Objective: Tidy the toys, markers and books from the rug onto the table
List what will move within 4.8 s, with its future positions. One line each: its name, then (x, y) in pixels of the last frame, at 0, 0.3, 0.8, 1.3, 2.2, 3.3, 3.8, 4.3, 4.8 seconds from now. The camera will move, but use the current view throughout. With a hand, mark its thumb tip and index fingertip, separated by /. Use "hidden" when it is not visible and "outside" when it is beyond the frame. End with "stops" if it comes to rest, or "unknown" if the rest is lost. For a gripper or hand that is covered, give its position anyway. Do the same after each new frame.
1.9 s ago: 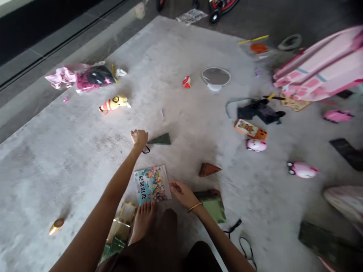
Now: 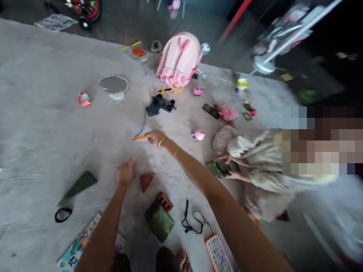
orange toy phone with teal lanyard: (142, 138) outside outside outside hidden hidden hidden outside outside
orange toy phone with black lanyard: (218, 255) (218, 255) (218, 255) (202, 270) hidden hidden hidden hidden hidden
right hand: (147, 140)/(145, 139) outside/(242, 252) outside outside unknown

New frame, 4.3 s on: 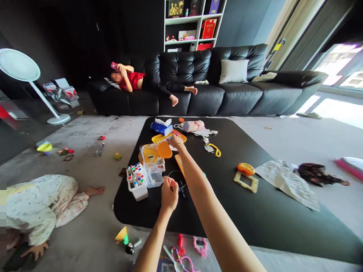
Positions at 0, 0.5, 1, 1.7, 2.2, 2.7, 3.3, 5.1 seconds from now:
dark blue triangle tile: hidden (172, 137) (174, 125) outside hidden hidden outside outside
left hand: (175, 181)/(173, 184) (176, 179)/(174, 183) (176, 175)/(174, 180) outside unknown
right hand: (168, 141)/(172, 137) (170, 143)/(165, 138) (178, 131)/(178, 130) outside outside outside outside outside

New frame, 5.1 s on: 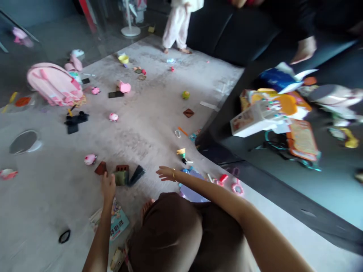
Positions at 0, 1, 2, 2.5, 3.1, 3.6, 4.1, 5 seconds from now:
white box of markers: (258, 119) (260, 127) (249, 129) stops
yellow square frame tile: hidden outside (190, 191) (162, 174) stops
purple booklet: (193, 189) (193, 189) (193, 189) (193, 189) (190, 184) (187, 174) (184, 207) (204, 192)
green picture book: hidden (243, 267) (243, 267) (225, 237) (209, 212) (197, 193) (202, 206) (214, 193)
right hand: (155, 171)/(154, 169) outside (227, 255)/(232, 246) unknown

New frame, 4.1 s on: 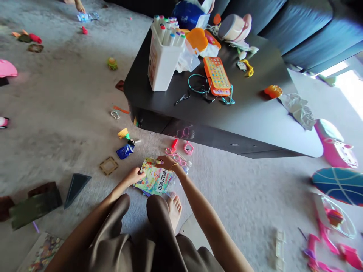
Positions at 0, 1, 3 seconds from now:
purple booklet: (145, 185) (155, 162) hidden
green picture book: (155, 178) (154, 161) hidden
left hand: (144, 173)/(142, 175) (123, 149)/(138, 148) (134, 166)/(129, 154)

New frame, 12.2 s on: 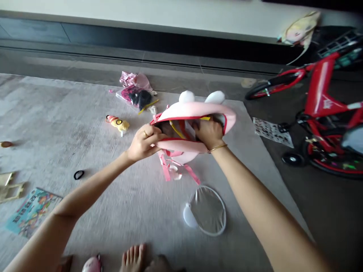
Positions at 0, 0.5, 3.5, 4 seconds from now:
pink backpack: (190, 130) (171, 118) (182, 85) (182, 85)
clear zip bag with orange item: (190, 127) (175, 108) (187, 76) (187, 76)
pink child's garment: (134, 80) (134, 80) (144, 117) (149, 130)
left hand: (164, 143)/(169, 137) (123, 151)/(117, 145) (140, 105)/(142, 108) (149, 121)/(149, 122)
right hand: (194, 123)/(200, 124) (178, 109)/(182, 106) (168, 108)/(171, 111) (152, 109)/(152, 115)

